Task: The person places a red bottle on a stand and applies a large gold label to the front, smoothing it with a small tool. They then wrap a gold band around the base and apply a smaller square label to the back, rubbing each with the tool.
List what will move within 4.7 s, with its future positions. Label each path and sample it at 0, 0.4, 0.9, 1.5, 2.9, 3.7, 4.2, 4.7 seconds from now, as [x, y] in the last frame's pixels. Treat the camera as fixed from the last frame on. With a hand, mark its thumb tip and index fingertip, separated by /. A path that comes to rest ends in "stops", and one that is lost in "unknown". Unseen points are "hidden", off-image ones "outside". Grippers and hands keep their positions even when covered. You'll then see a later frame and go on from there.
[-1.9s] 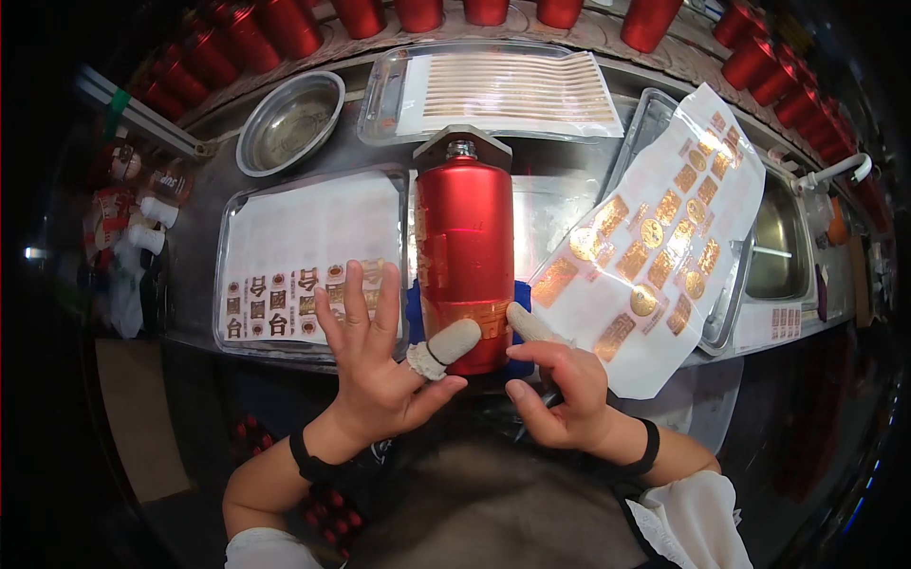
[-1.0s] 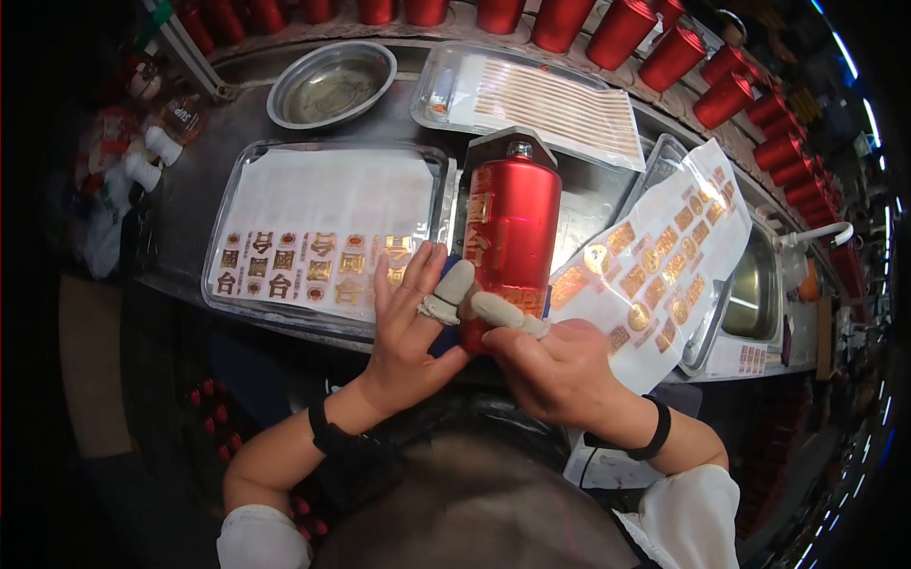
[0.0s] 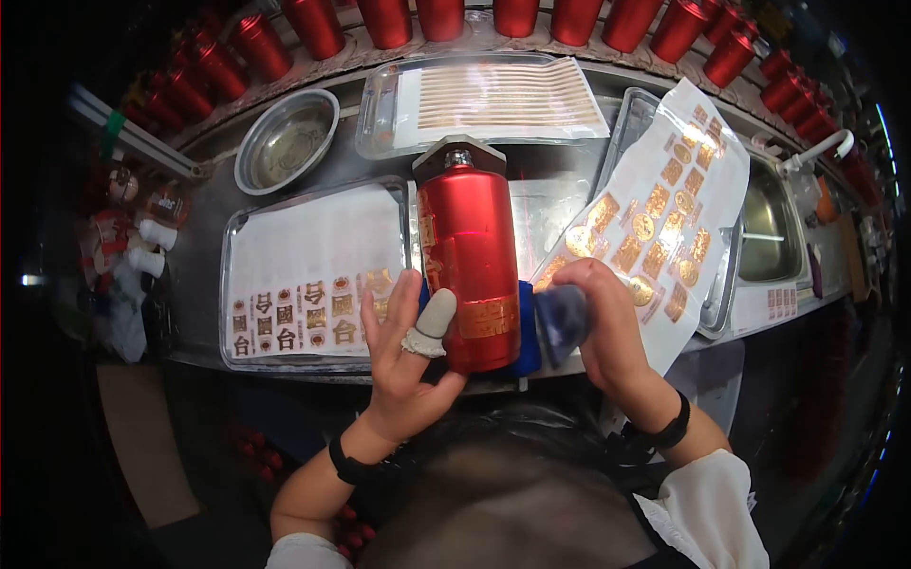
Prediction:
small dark blue scraper: [561, 319] [551, 311] [561, 313] [551, 311] [533, 346] [641, 178] [615, 170] hidden
left hand: [454, 361]/[446, 294] [459, 356]/[425, 287] [461, 358]/[420, 286] [476, 361]/[485, 303] [457, 362]/[462, 304] [457, 380]/[409, 278] [424, 366]/[372, 268] [386, 114]/[353, 27]
right hand: [569, 280]/[564, 277] [537, 310]/[554, 290] [547, 311]/[560, 297] [536, 318]/[549, 299] [515, 361]/[498, 338] [617, 120]/[621, 136] [607, 122]/[610, 126] [521, 86]/[525, 84]

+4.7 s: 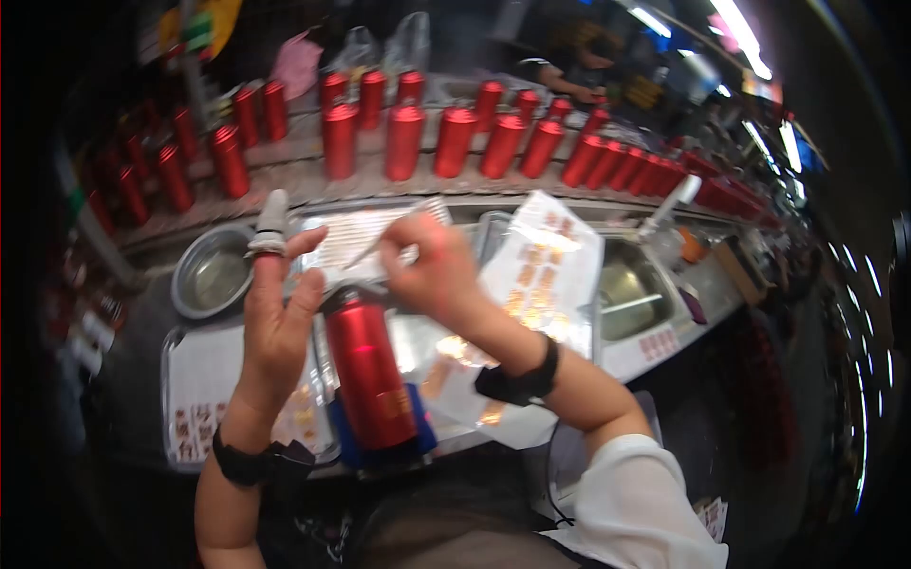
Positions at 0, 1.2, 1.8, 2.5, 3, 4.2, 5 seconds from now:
thin gold band: [364, 253] [405, 461] [394, 439] stops
left hand: [315, 272]/[292, 210] [389, 468]/[386, 453] [368, 446]/[340, 399] [372, 443]/[328, 394] [350, 466]/[345, 435] [364, 469]/[374, 446] [366, 448]/[361, 438]
right hand: [386, 246]/[389, 243] [423, 463]/[425, 461] [419, 434]/[425, 433] [422, 430]/[426, 432] [412, 434]/[424, 434] [413, 432]/[424, 433] [420, 437]/[426, 435]

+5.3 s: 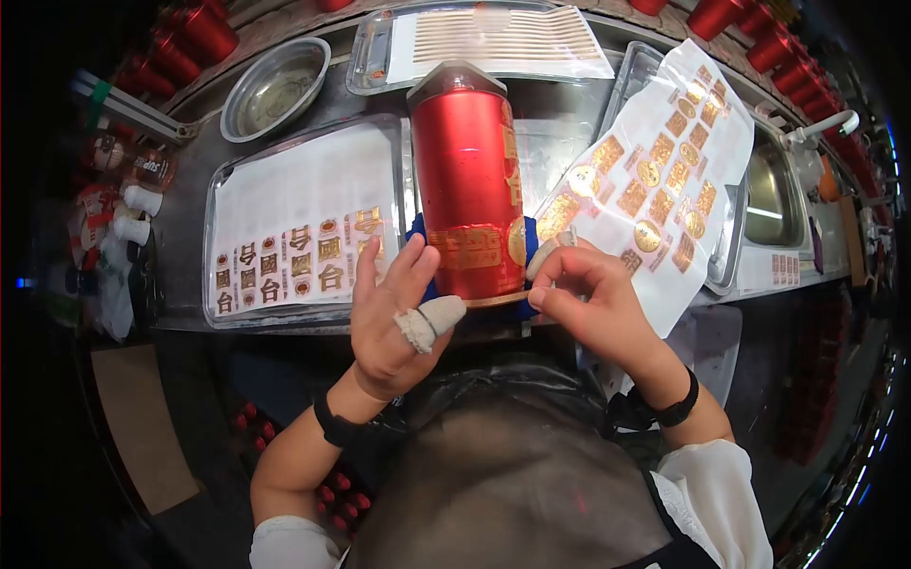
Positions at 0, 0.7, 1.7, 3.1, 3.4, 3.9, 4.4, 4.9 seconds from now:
left hand: [446, 310]/[457, 299] [442, 309]/[448, 298] [458, 307]/[465, 303] [484, 308]/[489, 305] [481, 298]/[479, 300] [471, 303]/[481, 303] [482, 299]/[480, 296] [456, 304]/[454, 295]
right hand: [533, 298]/[542, 296] [528, 304]/[537, 302] [529, 297]/[537, 297] [526, 297]/[535, 297] [522, 298]/[531, 300] [524, 297]/[532, 297] [529, 303]/[527, 300] [486, 313]/[520, 292]

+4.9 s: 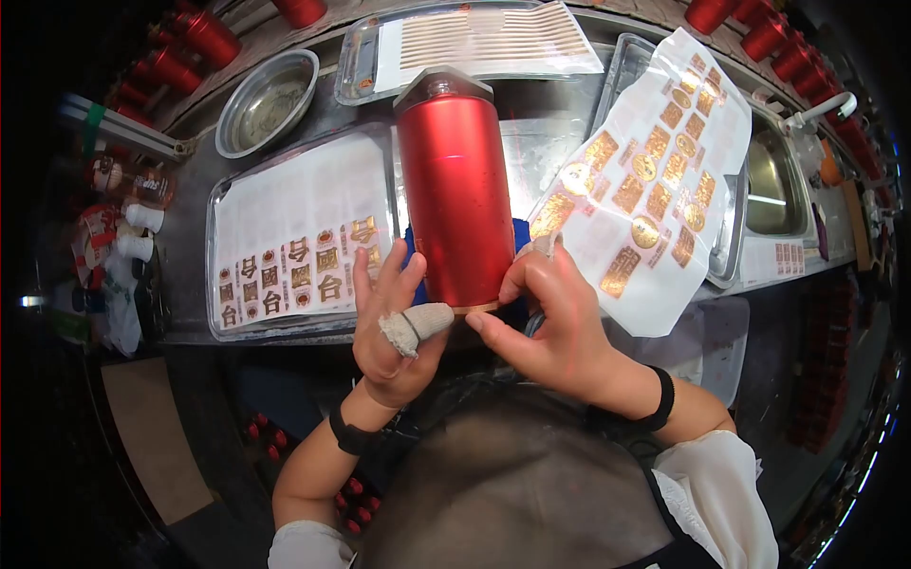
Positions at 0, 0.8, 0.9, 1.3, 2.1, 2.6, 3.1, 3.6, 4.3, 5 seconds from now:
left hand: [450, 310]/[447, 302] [450, 313]/[452, 298] [451, 310]/[443, 280] [452, 306]/[460, 295] [484, 311]/[504, 295] [454, 309]/[445, 250] [457, 320]/[428, 245] [498, 302]/[448, 213] [477, 303]/[405, 216] [477, 308]/[400, 216]
right hand: [479, 319]/[511, 297] [476, 308]/[511, 289] [483, 307]/[511, 289] [494, 302]/[512, 284] [544, 310]/[534, 292] [548, 316]/[529, 305] [478, 362]/[445, 340] [545, 330]/[534, 318] [545, 342]/[536, 326] [544, 277]/[532, 261]

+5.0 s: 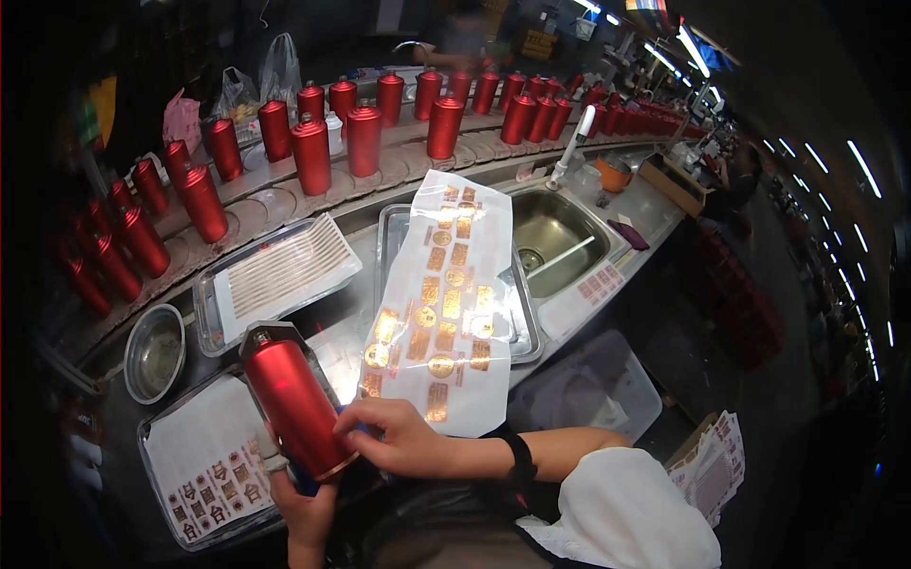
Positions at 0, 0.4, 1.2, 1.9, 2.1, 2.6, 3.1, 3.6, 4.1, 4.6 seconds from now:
small dark blue scraper: hidden hidden hidden [433, 378] [434, 383] [492, 371] [602, 316] [602, 315] [603, 305] [599, 296]
left hand: [340, 469]/[267, 428] [332, 476]/[270, 437] [345, 478]/[273, 435] [327, 478]/[262, 433] [329, 479]/[269, 434] [349, 464]/[272, 417] [342, 467]/[270, 427] [346, 460]/[280, 426] [343, 464]/[274, 427] [345, 468]/[286, 436]
right hand: [352, 434]/[340, 428] [313, 490]/[302, 480] [382, 420]/[372, 414] [394, 350]/[390, 342] [395, 353]/[391, 345] [466, 335]/[465, 329] [593, 287]/[602, 277] [584, 293]/[601, 278] [579, 290]/[576, 275] [576, 290]/[575, 281]

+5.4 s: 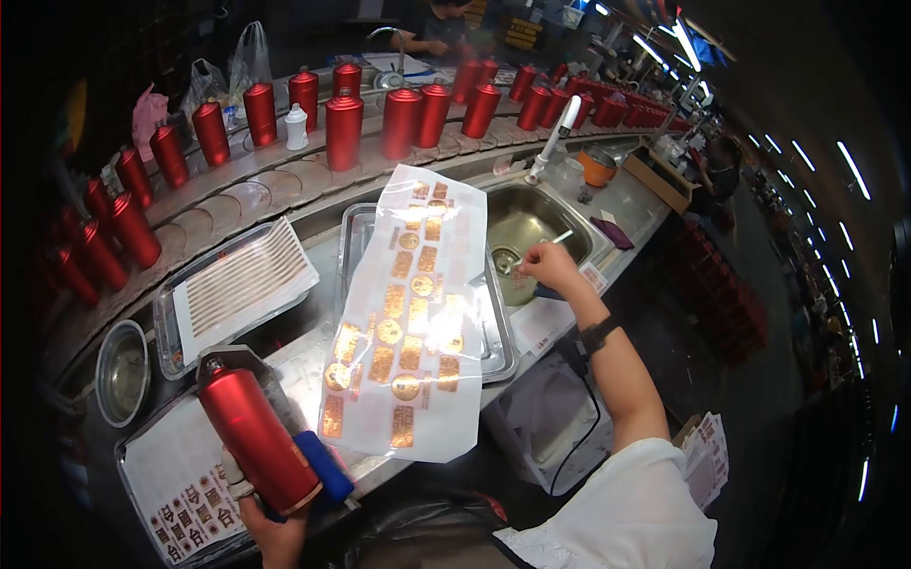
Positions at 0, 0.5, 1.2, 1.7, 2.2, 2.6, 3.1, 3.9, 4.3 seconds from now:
small dark blue scraper: [548, 292] [518, 291] [470, 333] [409, 386] [323, 455] hidden hidden hidden hidden
thin gold band: [303, 501] [303, 501] [302, 501] [297, 505] [289, 505] [294, 503] [285, 508] stops
small square gold label: [514, 270] [490, 276] [434, 289] [300, 439] [284, 468] [228, 445] [231, 432] [235, 421] [234, 418]
left hand: [309, 494]/[247, 462] [308, 493]/[245, 459] [311, 507]/[228, 460] [305, 505]/[220, 455] [295, 498]/[258, 460] [294, 505]/[229, 451] [237, 450]/[222, 424] stops
right hand: [521, 272]/[526, 266] [503, 282]/[507, 274] [439, 289]/[446, 285] [314, 433]/[314, 425] [298, 464]/[292, 458] [231, 433]/[232, 421] [229, 419]/[230, 408] [241, 431]/[251, 379] [240, 426]/[250, 378]

